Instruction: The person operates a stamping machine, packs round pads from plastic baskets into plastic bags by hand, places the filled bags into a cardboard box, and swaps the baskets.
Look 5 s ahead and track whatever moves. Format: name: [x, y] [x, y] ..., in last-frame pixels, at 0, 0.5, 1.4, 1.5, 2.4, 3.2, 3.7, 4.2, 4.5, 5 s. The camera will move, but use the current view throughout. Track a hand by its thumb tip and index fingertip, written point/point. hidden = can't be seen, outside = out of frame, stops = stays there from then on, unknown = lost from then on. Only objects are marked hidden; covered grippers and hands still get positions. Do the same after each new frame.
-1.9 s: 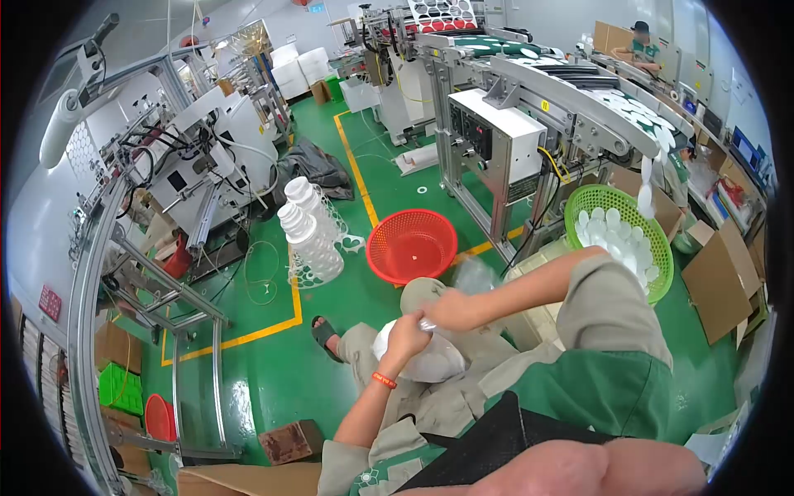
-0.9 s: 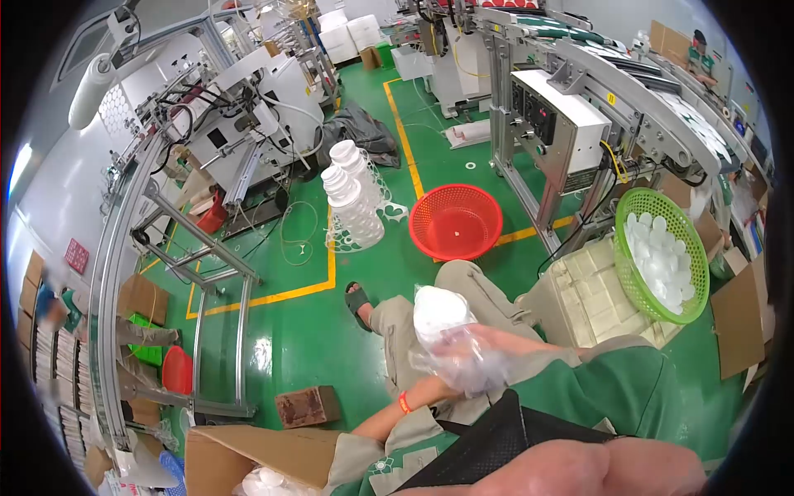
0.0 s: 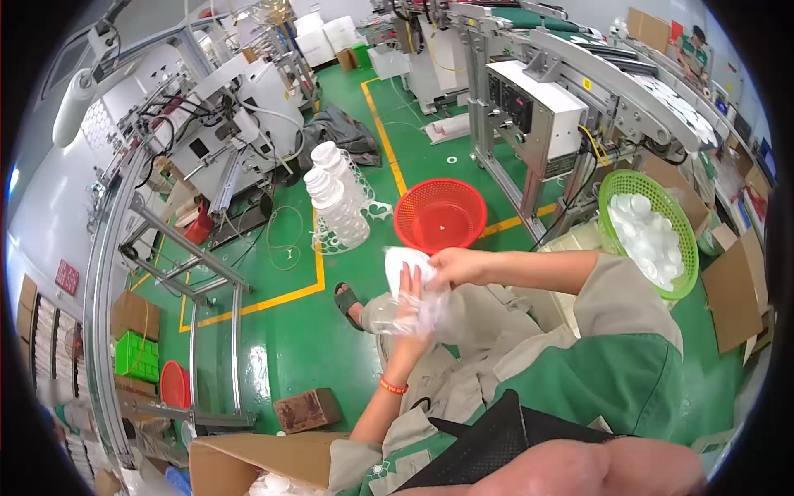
clear plastic bag of white pads: [413, 285] [433, 347] [422, 325] [421, 328] [424, 336] [425, 332] [456, 318] [160, 354] outside outside
left hand: [434, 303]/[411, 267] [443, 320]/[414, 282] [437, 320]/[443, 304] [433, 321]/[438, 306] [431, 333]/[413, 293] [403, 309]/[379, 266] [461, 330]/[449, 312] [467, 335]/[449, 309] [476, 333]/[464, 310] [479, 334]/[470, 317]
right hand: [431, 293]/[425, 287] [440, 327]/[427, 309] [448, 292]/[446, 298] [445, 306]/[448, 292] [442, 313]/[442, 299] [435, 306]/[452, 311] [494, 244]/[488, 242] [211, 322]/[221, 320] [220, 393]/[214, 390] [392, 244]/[391, 242]

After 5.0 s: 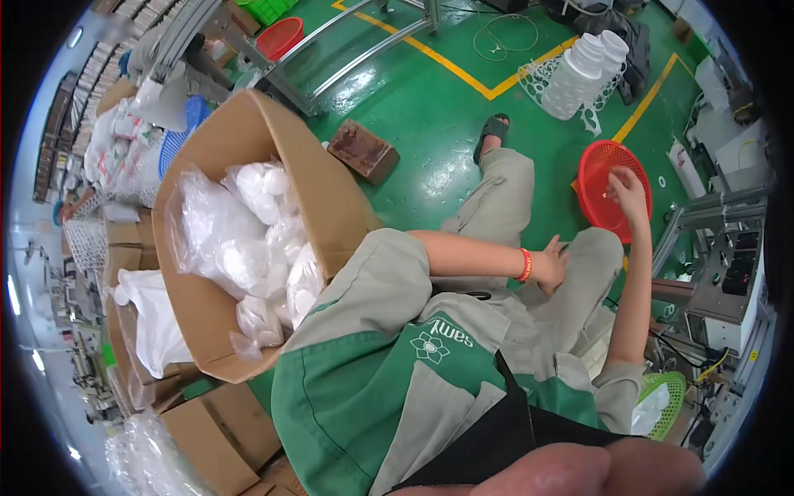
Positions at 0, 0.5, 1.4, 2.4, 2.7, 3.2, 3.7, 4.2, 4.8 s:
red plastic basket: [612, 188] [612, 188] [620, 192] outside outside outside [616, 466] [644, 429] [644, 429]
green plastic basket of white pads: [658, 404] [658, 404] [658, 404] [629, 449] [625, 447] [616, 442] [618, 327] [609, 294] [614, 307]
single white round pad: hidden hidden hidden [552, 427] [552, 427] [552, 427] [552, 427] [554, 430] [655, 341]
left hand: [549, 296]/[559, 277] [542, 275]/[536, 265] [562, 285]/[571, 271] [622, 425]/[610, 400] [616, 426]/[598, 417] [619, 379]/[613, 377] [574, 242]/[562, 248] [550, 214]/[542, 220] [556, 225]/[550, 228]
right hand: [610, 173]/[609, 169] [591, 218]/[583, 231] [624, 255]/[619, 255] outside outside outside [572, 480]/[568, 478] [553, 423]/[560, 434] [623, 389]/[649, 402]

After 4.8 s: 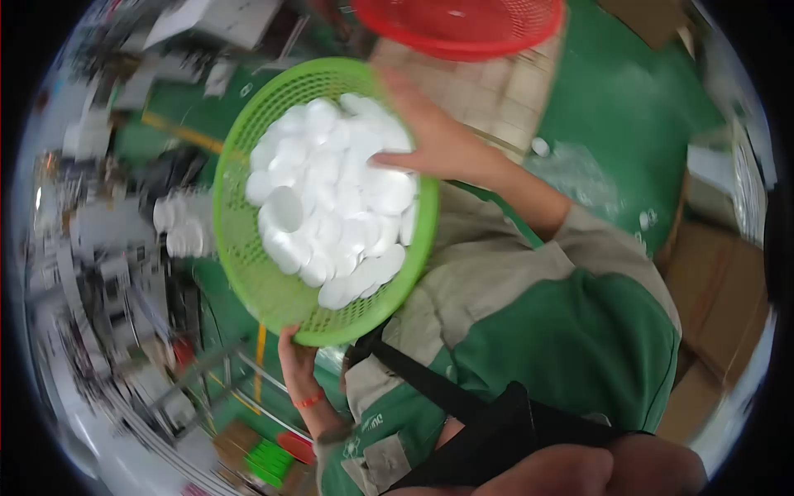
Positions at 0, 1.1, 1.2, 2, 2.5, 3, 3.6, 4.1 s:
green plastic basket of white pads: [325, 201] [289, 287] [283, 287] hidden hidden hidden hidden hidden
left hand: [294, 324]/[304, 313] [333, 285]/[345, 274] [327, 277]/[342, 271] [79, 163]/[94, 144] [91, 172]/[97, 161] [76, 128]/[77, 122] [75, 129]/[80, 124] [79, 116]/[86, 109]
right hand: [380, 157]/[373, 85] [315, 159]/[308, 144] [304, 156]/[300, 143] [90, 122]/[102, 123] [89, 130]/[96, 128] [97, 97]/[103, 94] [79, 89]/[81, 87] unknown

